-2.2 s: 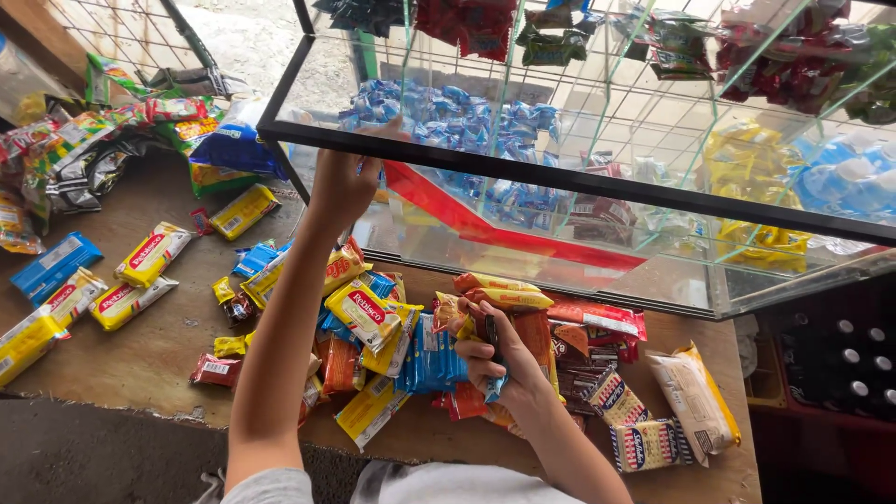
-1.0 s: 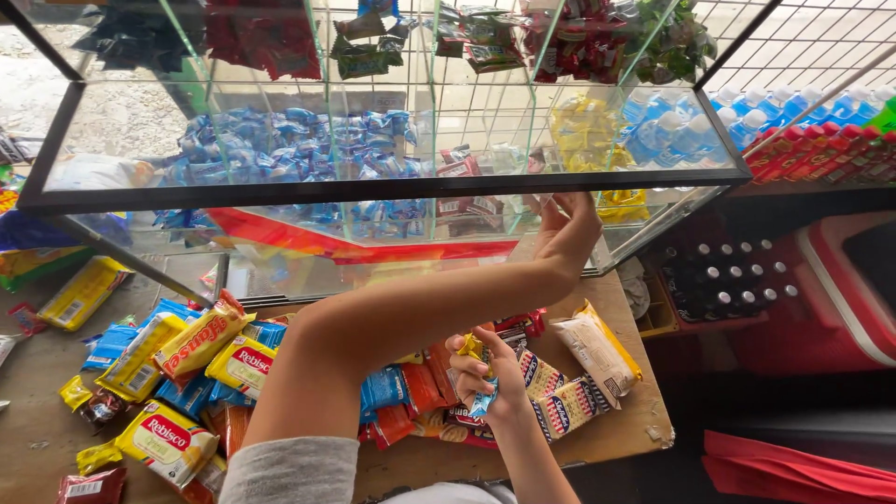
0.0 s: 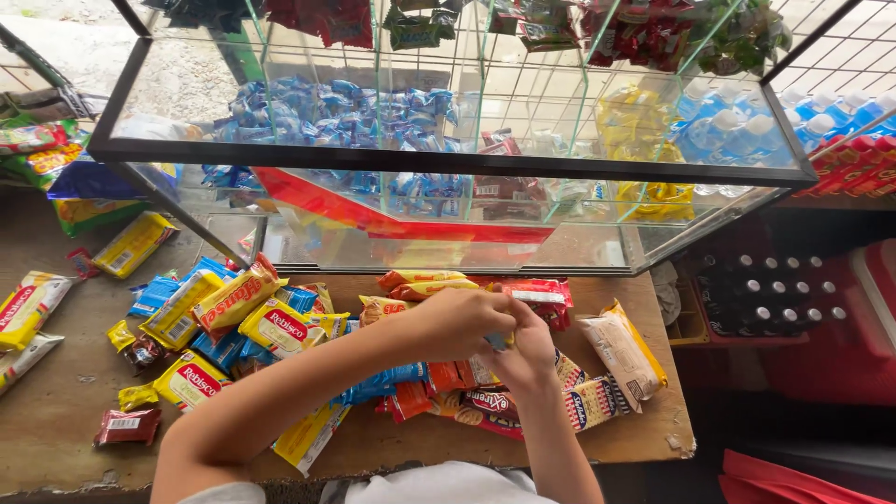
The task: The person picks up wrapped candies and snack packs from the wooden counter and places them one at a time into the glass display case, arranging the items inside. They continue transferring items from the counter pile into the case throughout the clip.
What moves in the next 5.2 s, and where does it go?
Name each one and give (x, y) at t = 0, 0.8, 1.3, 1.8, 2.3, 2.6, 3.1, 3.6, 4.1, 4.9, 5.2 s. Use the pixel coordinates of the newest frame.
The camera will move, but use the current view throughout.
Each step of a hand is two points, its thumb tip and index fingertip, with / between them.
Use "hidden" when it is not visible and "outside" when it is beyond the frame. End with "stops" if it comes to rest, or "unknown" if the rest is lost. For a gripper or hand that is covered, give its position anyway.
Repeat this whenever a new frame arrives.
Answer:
blue biscuit pack: (154, 295) (154, 295) (154, 295) (154, 295) (154, 295) (154, 295) (154, 295) (34, 334) outside stops
small blue candy: (496, 340) (466, 330) (464, 308) (414, 289) hidden hidden hidden hidden hidden hidden hidden
handful of red and green candies: hidden hidden hidden hidden hidden hidden (211, 217) (211, 217) (172, 227) (95, 248) (27, 265)
left hand: (478, 361)/(502, 334) (470, 334)/(480, 319) (462, 306)/(470, 293) (402, 296)/(386, 303) (219, 381)/(225, 383) (138, 397)/(140, 396) (143, 371)/(104, 336) (125, 342)/(111, 292) (129, 323)/(131, 302) (136, 324)/(128, 303) (134, 328)/(120, 308)
right hand: (514, 298)/(493, 291) (678, 163)/(685, 133) (670, 162)/(701, 131) (414, 301)/(421, 285) outside (11, 289)/outside (156, 264)/(129, 267) (163, 298)/(147, 297) (241, 228)/(231, 201) (231, 251)/(225, 235) (264, 231)/(269, 225)

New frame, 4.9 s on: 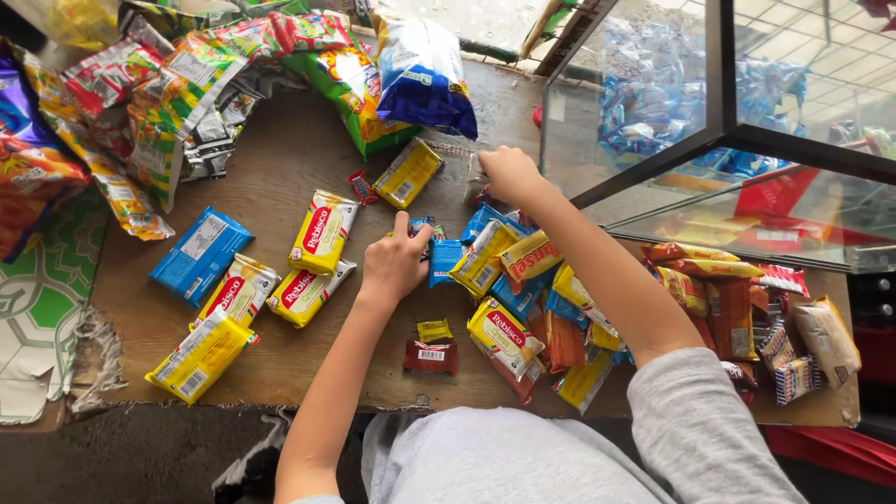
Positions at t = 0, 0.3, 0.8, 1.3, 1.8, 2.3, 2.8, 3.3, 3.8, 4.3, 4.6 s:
yellow biscuit pack with barcode: (484, 258) (484, 258) (484, 258) (462, 296) (455, 313) (466, 259) (441, 244) (448, 271) (468, 260) stops
handful of red and green candies: (479, 182) (456, 198) (456, 198) (456, 198) (456, 198) (456, 198) (456, 198) (456, 198) (432, 201) (421, 202) (420, 210)
left hand: (424, 255)/(425, 233) (423, 259)/(419, 238) (412, 254)/(420, 226) (411, 247)/(421, 236) (395, 246)/(392, 240) (411, 311)/(409, 311) (441, 344)/(428, 325) (423, 337)/(426, 322) (376, 293)/(367, 302) (433, 223)/(411, 165) (350, 175)/(352, 147)
right hand: (493, 188)/(486, 169) (517, 171)/(516, 164) (499, 186)/(496, 186) (503, 282)/(472, 257) (457, 328)/(417, 256) (475, 251)/(469, 232) (456, 314)/(411, 249) (459, 316)/(424, 257) (431, 238)/(418, 173) (427, 209)/(417, 170) (397, 154)/(367, 146)

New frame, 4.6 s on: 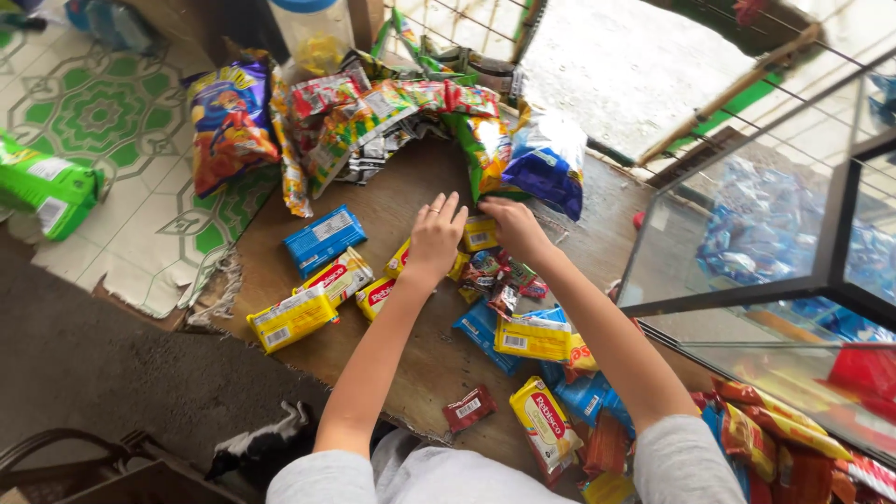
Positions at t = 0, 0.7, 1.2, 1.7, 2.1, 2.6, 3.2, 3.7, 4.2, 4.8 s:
green chip bag: (484, 148) (484, 148) (484, 148) (484, 148) (484, 148) (484, 148) (484, 148) (524, 103) (543, 116) (543, 116)
blue and white chip bag: (546, 164) (546, 164) (546, 164) (546, 164) (546, 164) (546, 164) (546, 164) (575, 156) (591, 168) (591, 168)
bundle of snack sachet strips: (357, 123) (357, 123) (357, 123) (357, 123) (357, 123) (362, 91) (334, 52) (350, 100) (340, 93) (340, 93)
handful of red and green candies: (501, 277) (501, 277) (488, 277) (493, 259) (489, 285) (481, 276) stops
left hand: (454, 228)/(465, 206) (458, 276)/(458, 262) (483, 304)/(479, 253) (480, 269)/(479, 252) (475, 269)/(471, 252) (376, 107)/(379, 98) (337, 62)/(336, 57) (342, 160)/(341, 146) (483, 153)/(480, 140) (438, 98)/(431, 59)
right hand: (499, 224)/(477, 209) (488, 234)/(483, 227) (493, 301)/(484, 254) (500, 272)/(497, 264) (493, 283)/(486, 246) (463, 271)/(451, 247) (423, 188)/(415, 174) (503, 114)/(517, 77) (483, 153)/(502, 125) (476, 117)/(502, 89)

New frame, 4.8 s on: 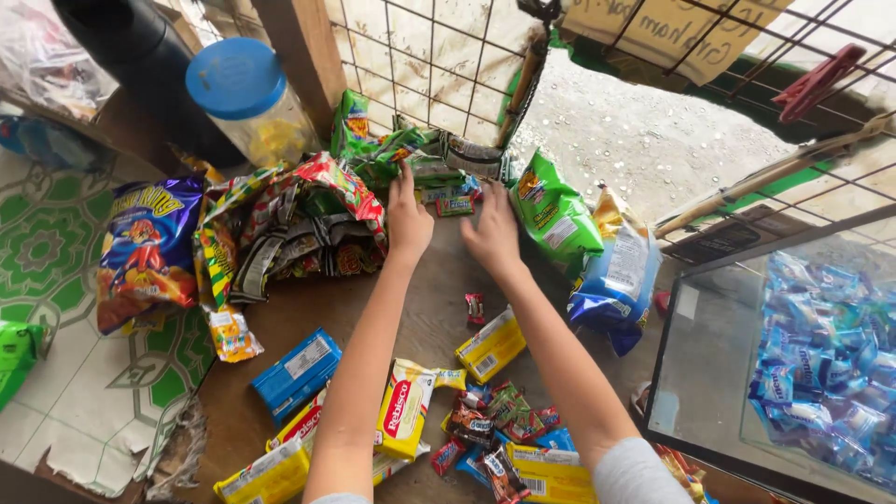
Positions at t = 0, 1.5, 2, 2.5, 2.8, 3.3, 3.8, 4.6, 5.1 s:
green chip bag: (553, 210) (494, 243) (444, 281) (415, 131) (393, 118) stops
handful of blue and yellow candies: hidden (546, 232) (546, 232) (546, 232) (546, 232) (527, 226) (457, 309) (449, 347) (454, 368)
left hand: (418, 204)/(404, 165) (433, 223)/(423, 208) (413, 218)/(412, 222) (421, 234)/(418, 231) (423, 239)/(419, 232) (448, 268)/(442, 253) (437, 286)/(429, 273) (459, 406)/(435, 358) (452, 396)/(443, 371)
right hand: (464, 218)/(489, 184) (516, 263)/(537, 226) (443, 279)/(483, 251) (514, 198)/(507, 186) (566, 260)/(574, 242) (510, 229)/(545, 202) (462, 295)/(465, 290) (466, 409)/(422, 329) (467, 398)/(449, 374)

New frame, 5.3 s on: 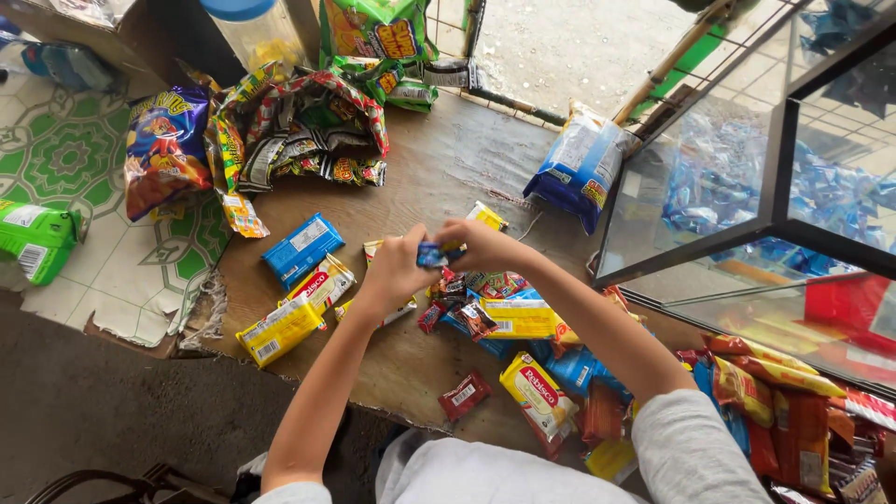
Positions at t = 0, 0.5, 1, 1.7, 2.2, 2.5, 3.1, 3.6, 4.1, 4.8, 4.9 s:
handful of blue and yellow candies: (434, 255) (433, 317) (424, 318) (424, 318) (424, 318) (424, 318) hidden hidden hidden hidden hidden
bunch of yellow candies: hidden hidden (453, 269) (442, 286) (586, 367) (663, 443) outside outside outside hidden hidden
left hand: (439, 270)/(424, 246) (442, 344)/(432, 309) (421, 371)/(413, 346) (437, 377)/(440, 349) (437, 362)/(433, 352) (578, 408)/(576, 376) outside outside outside outside outside
right hand: (449, 270)/(437, 251) (456, 280)/(436, 254) (441, 281)/(443, 264) (438, 299)/(437, 283) (573, 374)/(571, 351) (667, 453)/(669, 430) outside outside outside outside outside

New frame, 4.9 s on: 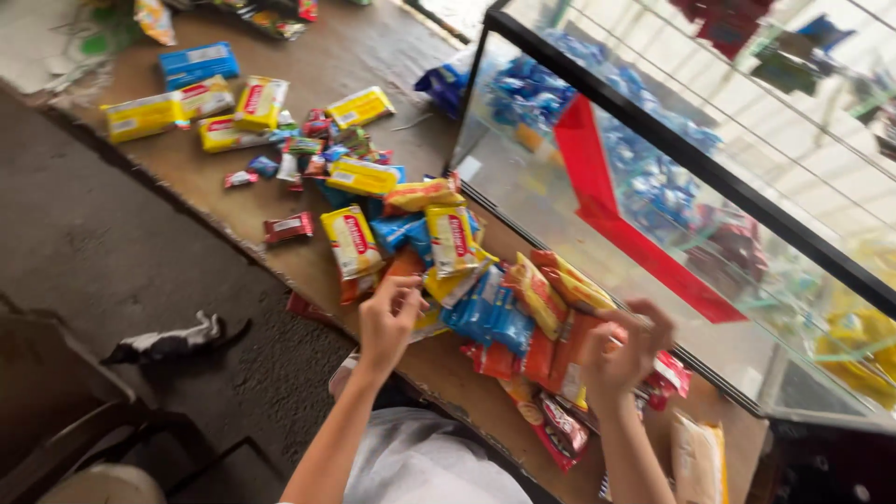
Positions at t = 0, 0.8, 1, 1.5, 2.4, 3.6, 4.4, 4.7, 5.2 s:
handful of red and blue candies: hidden hidden (296, 91) (297, 102) (404, 214) (566, 352) (536, 334) (536, 328) (523, 292)
dark brown wrapped candy: hidden hidden hidden hidden hidden (716, 352) (844, 252) hidden hidden
small red candy: hidden hidden hidden hidden hidden hidden hidden (660, 350) (797, 248)
left hand: (414, 290)/(417, 280) (310, 171)/(289, 86) (304, 161)/(298, 79) (296, 125)/(305, 108) (426, 196)/(440, 203) (604, 336)/(620, 344) (576, 316)/(594, 323) (572, 306)/(591, 314) (558, 269)/(577, 273)
right hand: (608, 319)/(604, 317) (306, 123)/(298, 105) (300, 124)/(293, 107) (308, 147)/(307, 130) (426, 215)/(437, 200) (760, 363)/(736, 355) (874, 332)/(878, 311) (664, 338)/(666, 334) (620, 330)/(626, 325)

